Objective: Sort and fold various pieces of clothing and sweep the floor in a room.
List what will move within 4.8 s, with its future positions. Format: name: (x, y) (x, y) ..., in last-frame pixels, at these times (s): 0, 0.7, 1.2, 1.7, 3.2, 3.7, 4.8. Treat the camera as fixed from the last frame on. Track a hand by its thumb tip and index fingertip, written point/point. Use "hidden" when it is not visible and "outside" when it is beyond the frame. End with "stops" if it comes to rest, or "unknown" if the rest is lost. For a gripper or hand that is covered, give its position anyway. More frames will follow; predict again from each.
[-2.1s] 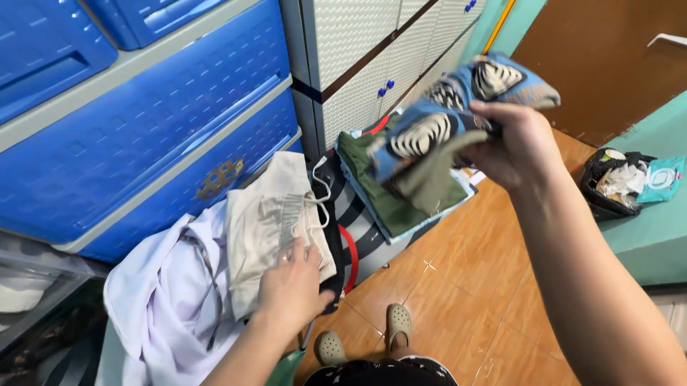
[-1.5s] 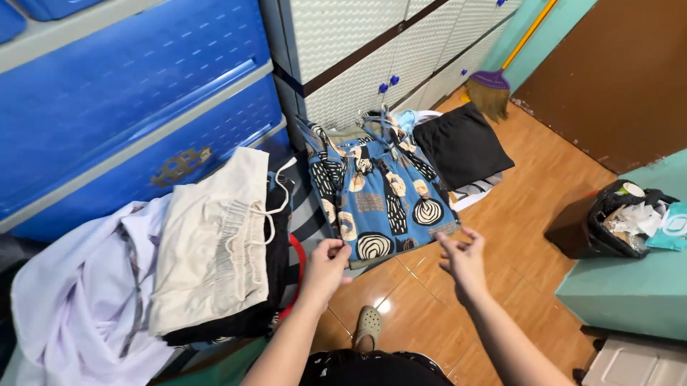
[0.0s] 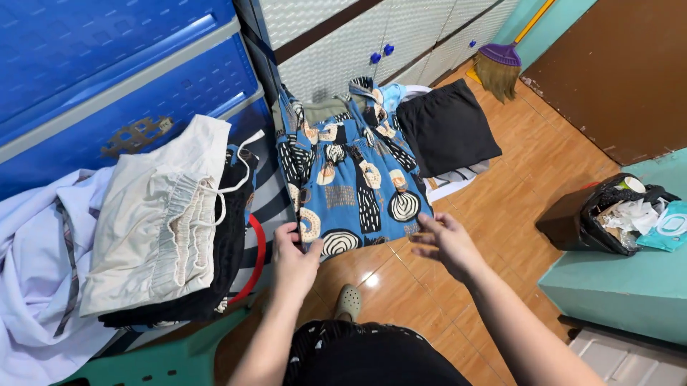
blue patterned top bundled with olive garment: (349, 180) (337, 127) (341, 180) (292, 183) stops
stack of folded shorts with cream pair on top: (161, 225) (161, 225) (161, 225) (161, 225) (153, 227) (156, 238) (290, 120)
left hand: (316, 243)/(293, 223) (280, 168)/(264, 119) (311, 233)/(284, 213) (325, 232)/(301, 202) (140, 237)/(110, 226) (113, 252)/(127, 257) (194, 160)/(244, 104)
right hand: (423, 221)/(428, 222) (405, 116)/(403, 106) (403, 206)/(406, 199) (412, 198)/(427, 181) (157, 253)/(195, 225) (201, 243)/(187, 251) (416, 143)/(378, 133)

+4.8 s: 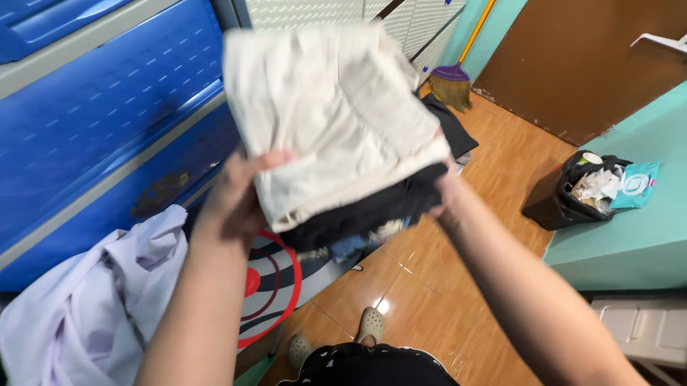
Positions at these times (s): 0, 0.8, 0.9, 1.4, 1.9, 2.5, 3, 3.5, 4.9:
stack of folded shorts with cream pair on top: (333, 123) (356, 143) (362, 156) (360, 134) (364, 146) stops
pale lavender shirt: (91, 306) (91, 306) (91, 306) (91, 306) (91, 306) (125, 311) (91, 295) (54, 320) hidden
folded beige garments: hidden (221, 256) (221, 256) (221, 256) (221, 256) (221, 256) (167, 270) (214, 247) (603, 383)
left hand: (284, 158)/(296, 118) (364, 196)/(357, 182) (364, 198)/(355, 186) (378, 168)/(366, 129) (390, 170)/(362, 141) (178, 314)/(163, 303) (21, 310)/(10, 304) (117, 297)/(113, 285) (488, 301)/(534, 317)
right hand: (426, 126)/(391, 127) (418, 137)/(401, 153) (418, 142)/(402, 156) (388, 155)/(379, 119) (406, 180)/(404, 146) (293, 268)/(262, 238) (186, 263)/(210, 232) (255, 225)/(259, 217) (585, 370)/(586, 304)

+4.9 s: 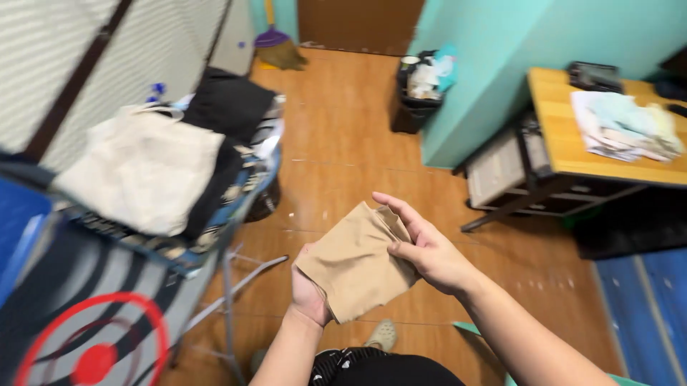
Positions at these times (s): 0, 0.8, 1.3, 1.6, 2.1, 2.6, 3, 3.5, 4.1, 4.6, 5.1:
folded beige garments: (356, 261) (640, 90) outside outside outside outside outside outside hidden hidden hidden
bundle of folded mint and pastel garments: (617, 118) (617, 118) (617, 118) (617, 118) (614, 108) (622, 103) (655, 91) outside outside (602, 105) (467, 151)
small off-white garment: (612, 145) (612, 145) (612, 145) (612, 145) (612, 145) (612, 145) (635, 137) (669, 96) (680, 90) (680, 90) hidden
left hand: (316, 240)/(357, 229) (532, 121)/(557, 130) (615, 101)/(613, 100) (681, 100)/(682, 97) (619, 90)/(578, 90) (633, 97)/(590, 86) (666, 77)/(634, 81) outside (666, 97)/(653, 105) (595, 119)/(571, 103) (414, 197)/(408, 171)
right hand: (390, 249)/(374, 198) (585, 115)/(585, 111) (653, 95)/(638, 98) outside/(681, 101) (656, 129)/(678, 108) (675, 95)/outside (671, 89)/(655, 81) outside outside (612, 112)/(585, 93) (479, 131)/(457, 123)

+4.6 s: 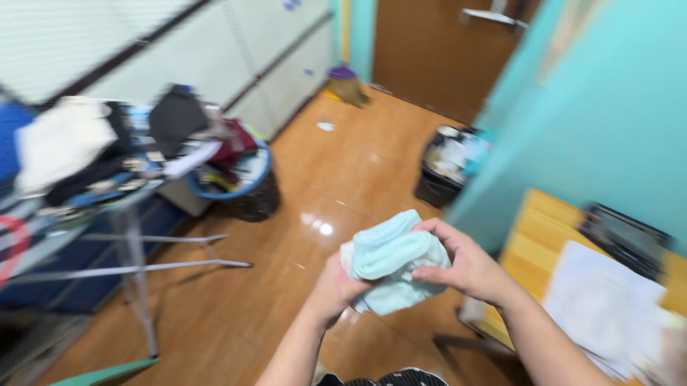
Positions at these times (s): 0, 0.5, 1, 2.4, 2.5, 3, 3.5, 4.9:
bundle of folded mint and pastel garments: (395, 261) (182, 238) (157, 160) (176, 119) (199, 133) (186, 121) (179, 135) (179, 135)
left hand: (379, 273)/(380, 240) (133, 260)/(150, 233) (102, 152)/(112, 135) (129, 102)/(128, 100) (155, 118)/(127, 107) (140, 104)/(120, 103) outside outside
right hand: (415, 274)/(409, 237) (148, 228)/(142, 211) (130, 139)/(136, 125) (141, 84)/(154, 74) (181, 114)/(190, 92) (161, 111)/(173, 92) (55, 111)/(25, 74) outside

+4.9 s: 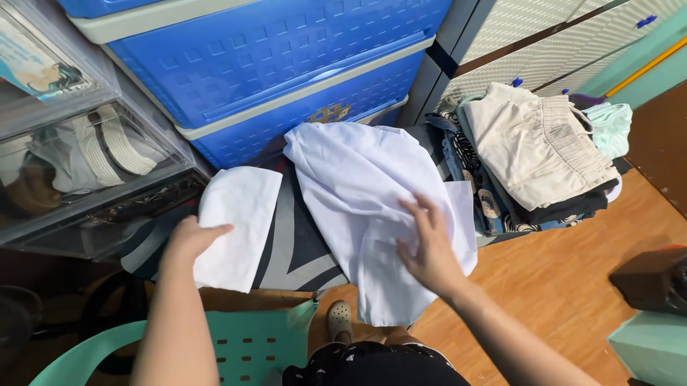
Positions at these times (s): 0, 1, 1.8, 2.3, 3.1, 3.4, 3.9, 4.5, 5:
pale lavender shirt: (376, 209) (422, 125) (422, 125) (422, 125) (422, 125) (422, 125) (422, 125) (422, 125) (385, 202)
folded white cloth: (238, 225) (572, 68) (616, 22) (670, 6) outside outside outside hidden hidden
left hand: (227, 230)/(206, 227) (560, 69)/(558, 50) (621, 11)/outside outside outside outside (569, 15)/(570, 9) (465, 52)/(465, 41) (297, 165)/(285, 157)
right hand: (399, 242)/(402, 200) (639, 37)/(604, 31) outside/(667, 1) outside/(659, 4) outside outside outside outside (400, 157)/(392, 135)

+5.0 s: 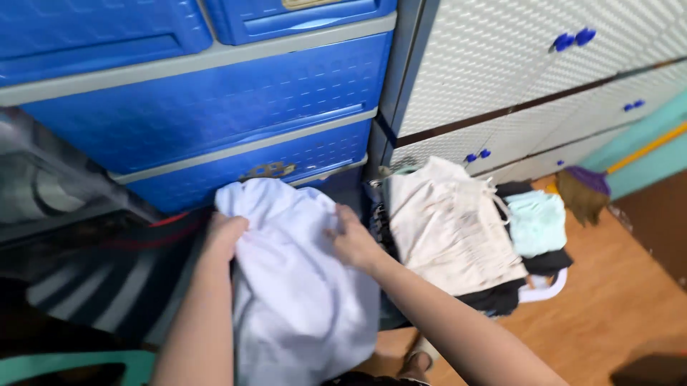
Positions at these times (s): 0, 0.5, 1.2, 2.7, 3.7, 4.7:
pale lavender shirt: (301, 284) (269, 285) hidden outside outside outside
left hand: (245, 224)/(240, 212) (227, 256)/(268, 226) unknown
right hand: (336, 236)/(334, 212) (393, 242)/(376, 226) unknown

